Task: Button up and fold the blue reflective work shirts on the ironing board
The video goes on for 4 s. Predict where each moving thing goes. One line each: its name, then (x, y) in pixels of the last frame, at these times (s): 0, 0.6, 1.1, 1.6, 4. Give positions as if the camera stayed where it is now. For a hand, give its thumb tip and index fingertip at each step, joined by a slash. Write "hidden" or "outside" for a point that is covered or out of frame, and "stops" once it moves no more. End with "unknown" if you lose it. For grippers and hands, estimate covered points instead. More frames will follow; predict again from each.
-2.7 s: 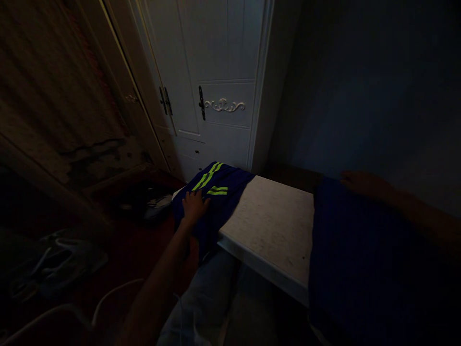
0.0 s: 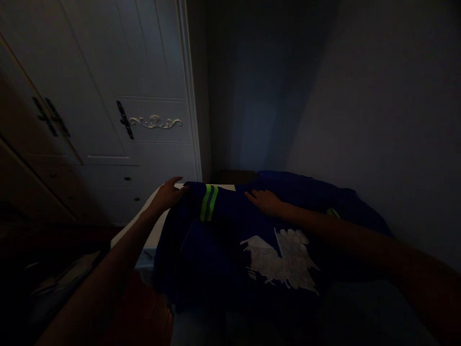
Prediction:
blue work shirt with reflective stripes: (241, 245) (245, 247) (238, 243) (239, 262) (234, 267)
left hand: (187, 188)/(182, 179) (223, 211)/(231, 192) (171, 171)/(170, 173) unknown
right hand: (257, 203)/(246, 196) (239, 171)/(233, 171) (282, 197)/(271, 192) (291, 192)/(286, 193) (294, 197)/(288, 195)

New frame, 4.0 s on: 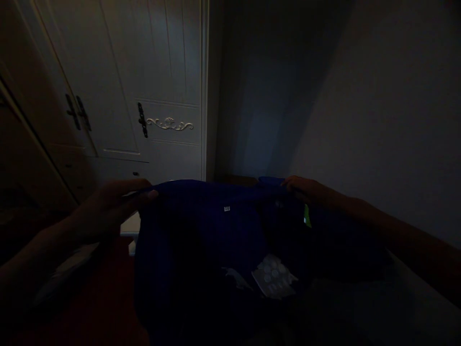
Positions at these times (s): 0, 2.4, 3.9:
blue work shirt with reflective stripes: (234, 255) (212, 217) (238, 213)
right hand: (292, 195)/(286, 193) (342, 138)/(329, 138) (337, 128)/(349, 131)

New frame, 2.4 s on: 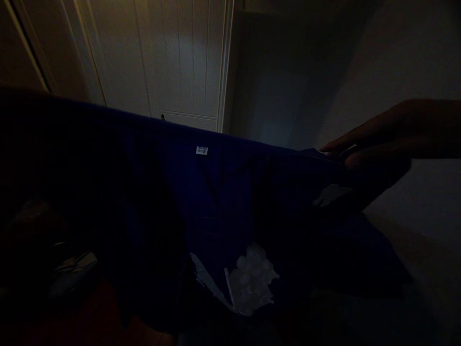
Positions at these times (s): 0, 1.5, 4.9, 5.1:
blue work shirt with reflective stripes: (216, 221) (241, 220) (207, 251) (209, 252)
right hand: (337, 154)/(328, 152) (339, 142)/(351, 145) (275, 208)/(296, 202) (275, 208)/(296, 203)

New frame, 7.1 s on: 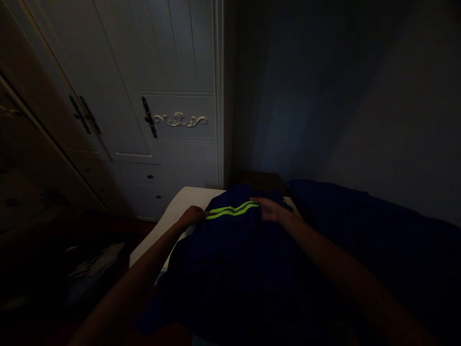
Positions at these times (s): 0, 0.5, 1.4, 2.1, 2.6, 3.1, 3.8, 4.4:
blue work shirt with reflective stripes: (234, 258) (231, 256) (238, 271) (240, 262) (239, 261) (240, 259) (239, 257) (238, 254)
left hand: (209, 212)/(203, 220) (197, 193)/(193, 200) (175, 255)/(169, 260) unknown

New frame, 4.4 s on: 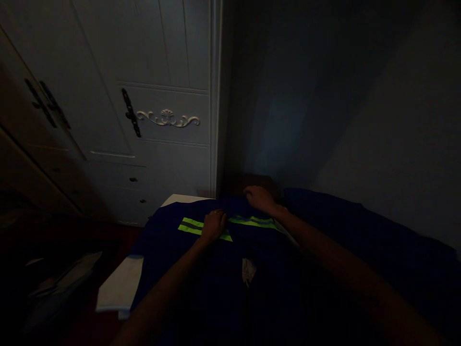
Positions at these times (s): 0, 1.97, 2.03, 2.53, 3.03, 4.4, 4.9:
blue work shirt with reflective stripes: (232, 274) (232, 279) (232, 280) (233, 280) (235, 288) (233, 288) (229, 290)
left hand: (225, 214)/(226, 215) (223, 202)/(222, 204) (223, 203)/(221, 203) (282, 345)/(261, 318) (248, 344)/outside (249, 260)/(235, 240) (245, 257)/(233, 238)
right hand: (248, 198)/(244, 196) (285, 258)/(279, 236) (288, 262)/(282, 239) (256, 241)/(254, 228) (254, 237)/(253, 222) (306, 269)/(295, 269) unknown

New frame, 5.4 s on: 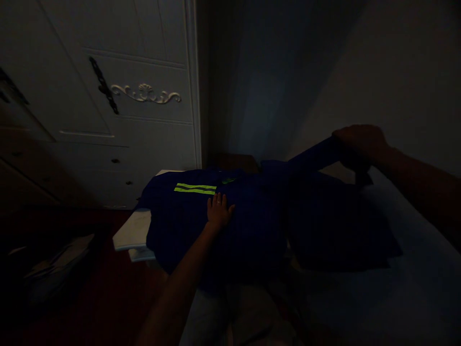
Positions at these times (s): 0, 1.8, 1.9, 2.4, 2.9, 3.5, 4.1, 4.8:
blue work shirt with reflective stripes: (223, 229) (228, 236) (231, 239) (233, 246) (231, 243) (234, 249) (235, 250) (239, 258)
left hand: (234, 205)/(225, 196) (234, 308)/(217, 299) unknown

